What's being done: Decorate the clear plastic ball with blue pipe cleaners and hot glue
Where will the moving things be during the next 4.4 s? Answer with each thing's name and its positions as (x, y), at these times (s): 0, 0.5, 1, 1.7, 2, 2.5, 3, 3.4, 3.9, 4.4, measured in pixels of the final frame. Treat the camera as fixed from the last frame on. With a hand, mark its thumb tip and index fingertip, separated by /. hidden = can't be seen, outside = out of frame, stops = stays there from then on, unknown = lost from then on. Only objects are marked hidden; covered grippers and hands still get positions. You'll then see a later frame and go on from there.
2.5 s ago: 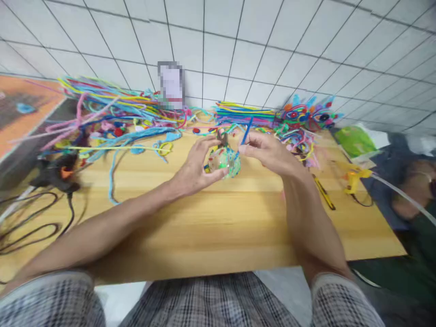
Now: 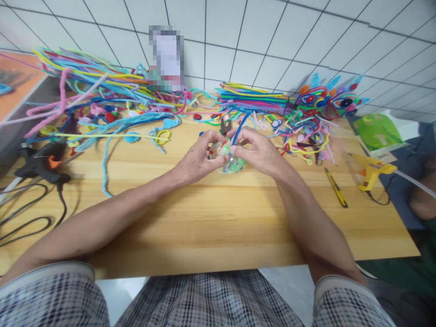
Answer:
clear plastic ball with colorful filling: (228, 157) (228, 157) (228, 157) (227, 158) (228, 157) (229, 161) (229, 164) (231, 168) stops
blue pipe cleaner: (238, 132) (236, 134) (236, 134) (236, 136) (236, 137) (239, 140) (240, 143) (238, 146) stops
left hand: (229, 156)/(224, 143) (226, 158)/(224, 144) (226, 157)/(223, 144) (227, 157)/(224, 145) (229, 160)/(223, 145) (230, 170)/(231, 147) (232, 174)/(234, 150) (231, 179)/(234, 152) stops
right hand: (229, 149)/(235, 148) (228, 142)/(234, 143) (229, 140)/(234, 138) (230, 155)/(231, 139) (230, 153)/(230, 142) (230, 149)/(235, 147) (232, 153)/(237, 151) (232, 153)/(236, 150) (235, 150)/(238, 149) (231, 152)/(237, 152)

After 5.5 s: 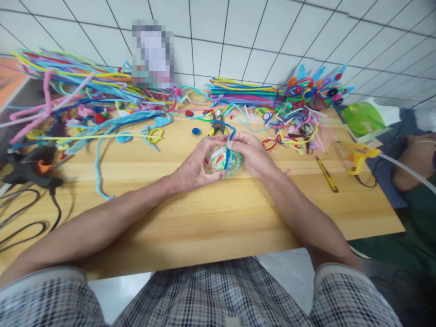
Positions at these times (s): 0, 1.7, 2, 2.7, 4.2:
right hand: (224, 145)/(229, 144) (218, 149)/(225, 145) (220, 147)/(228, 147) (220, 154)/(225, 150) (223, 155)/(227, 147)

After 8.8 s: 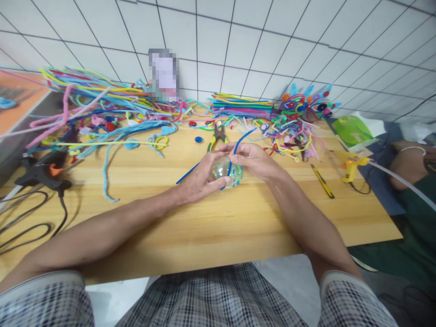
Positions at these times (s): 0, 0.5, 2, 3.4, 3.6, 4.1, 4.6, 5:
blue pipe cleaner: (235, 152) (234, 153) (231, 154) (233, 160) (233, 162) stops
right hand: (229, 159)/(229, 160) (228, 159)/(230, 159) (223, 160)/(230, 160) (230, 157)/(233, 157) (230, 159)/(232, 158) (230, 174)/(227, 166) (232, 165)/(229, 162) (231, 160)/(228, 159)

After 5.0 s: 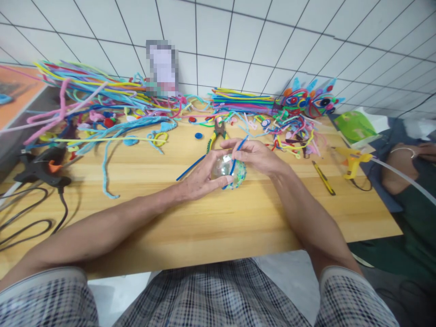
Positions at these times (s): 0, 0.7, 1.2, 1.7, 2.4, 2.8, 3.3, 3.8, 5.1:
blue pipe cleaner: (234, 161) (235, 163) (234, 164) (233, 163) (234, 167) (234, 170) (232, 170) (234, 173) (237, 177)
right hand: (231, 156)/(229, 156) (231, 158)/(223, 152) (228, 160)/(223, 149) (226, 159)/(225, 152) (227, 161)/(229, 157) (228, 165)/(233, 159) (229, 162)/(234, 161) (228, 164)/(234, 163) (256, 171)/(254, 163)

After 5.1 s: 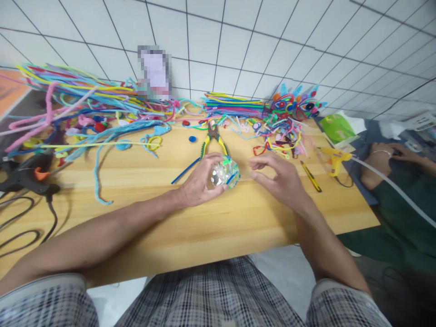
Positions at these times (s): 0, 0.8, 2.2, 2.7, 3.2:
right hand: (248, 173)/(246, 165) (233, 168)/(233, 170) (235, 169)/(232, 169) (234, 170)/(232, 170) (229, 166)/(231, 160)

